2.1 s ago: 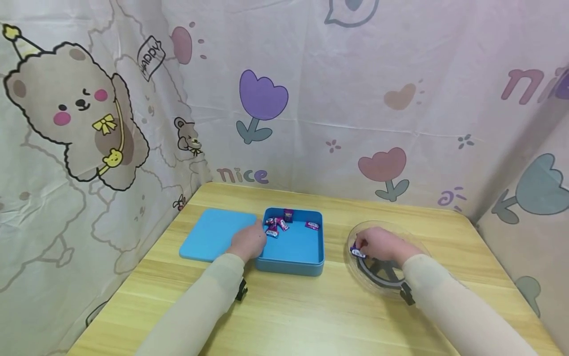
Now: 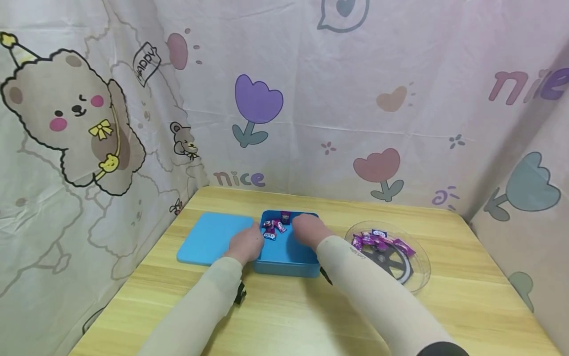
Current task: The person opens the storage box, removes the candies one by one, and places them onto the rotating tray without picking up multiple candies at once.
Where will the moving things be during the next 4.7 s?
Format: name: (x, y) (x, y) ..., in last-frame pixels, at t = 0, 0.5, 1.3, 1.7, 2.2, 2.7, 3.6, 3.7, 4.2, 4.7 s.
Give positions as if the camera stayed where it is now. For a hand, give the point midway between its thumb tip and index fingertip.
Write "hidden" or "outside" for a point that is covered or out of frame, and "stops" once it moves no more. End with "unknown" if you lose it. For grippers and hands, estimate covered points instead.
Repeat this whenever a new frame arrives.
pink-purple wrapped candy: hidden hidden hidden hidden (303, 236) (341, 232) (371, 256) stops
right hand: (290, 235) (290, 239) (287, 241) (288, 245) (297, 241) (335, 234) (362, 255) (362, 255) (359, 250) (332, 240)

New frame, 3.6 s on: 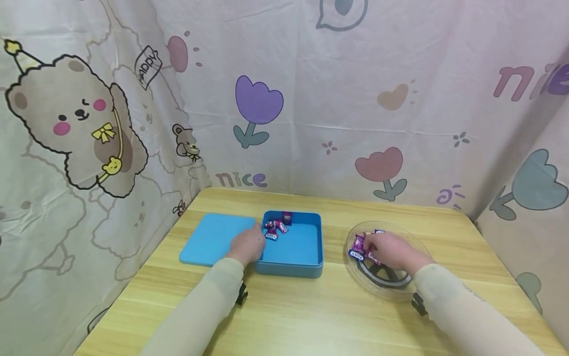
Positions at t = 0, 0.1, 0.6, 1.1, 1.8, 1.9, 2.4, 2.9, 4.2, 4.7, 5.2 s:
purple candy with white label: (271, 236) (271, 236) (271, 236) (271, 236) (271, 236) (271, 236) (269, 236) (270, 239) hidden (294, 248) (300, 240)
right hand: (364, 255) (364, 255) (361, 250) (334, 240) (291, 238) (285, 239) (265, 243) (263, 249) (285, 254) (288, 256) (296, 245)

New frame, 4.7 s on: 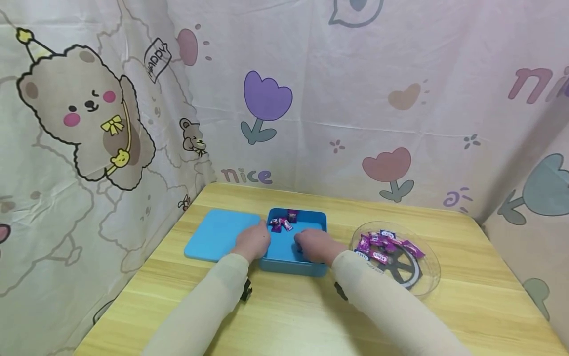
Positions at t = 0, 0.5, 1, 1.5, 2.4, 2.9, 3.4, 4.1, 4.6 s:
purple candy with white label: (299, 246) (306, 238) (347, 238) (366, 259) (364, 265) stops
right hand: (293, 254) (301, 244) (344, 243) (365, 263) (353, 256) (322, 241) (298, 236) (277, 233) (275, 235)

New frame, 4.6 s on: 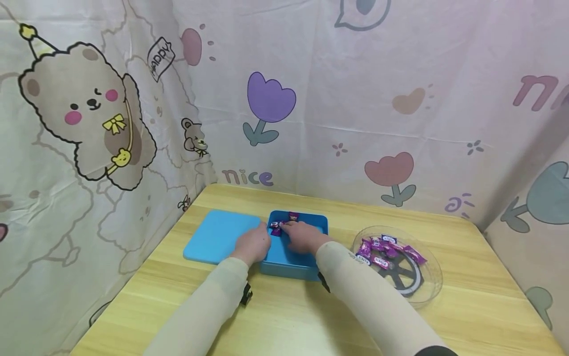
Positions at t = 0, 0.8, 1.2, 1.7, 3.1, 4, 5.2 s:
pink candy with white label: hidden hidden hidden (297, 246) (328, 237) (397, 246) (396, 264)
right hand: (276, 238) (286, 245) (289, 247) (291, 252) (322, 240) (389, 249) (394, 265)

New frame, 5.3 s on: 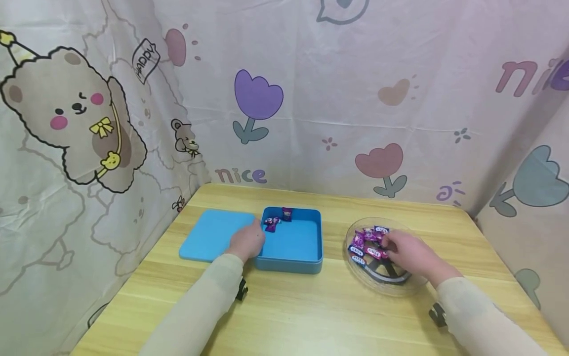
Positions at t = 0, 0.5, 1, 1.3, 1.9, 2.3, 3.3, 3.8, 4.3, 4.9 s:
dark purple wrapped candy: (270, 227) (270, 227) (270, 227) (270, 227) (270, 227) (270, 227) (269, 227) (269, 228) (272, 233) (283, 238)
right hand: (382, 254) (357, 248) (331, 238) (311, 235) (282, 235) (272, 238) (265, 235) (264, 231) (270, 238) (281, 243)

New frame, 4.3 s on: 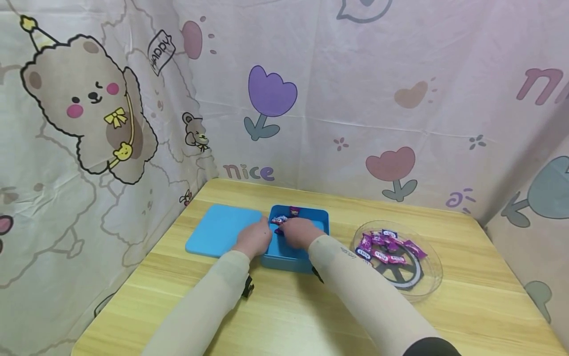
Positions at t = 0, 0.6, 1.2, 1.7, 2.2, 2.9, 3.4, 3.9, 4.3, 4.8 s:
dark purple wrapped candy: (279, 231) (291, 238) (302, 244) (307, 245) (305, 241) (341, 236) (370, 248) (373, 259) (375, 262) (376, 265)
right hand: (277, 237) (289, 242) (296, 244) (302, 249) (300, 247) (338, 241) (370, 257) (373, 264) (376, 263) (350, 247)

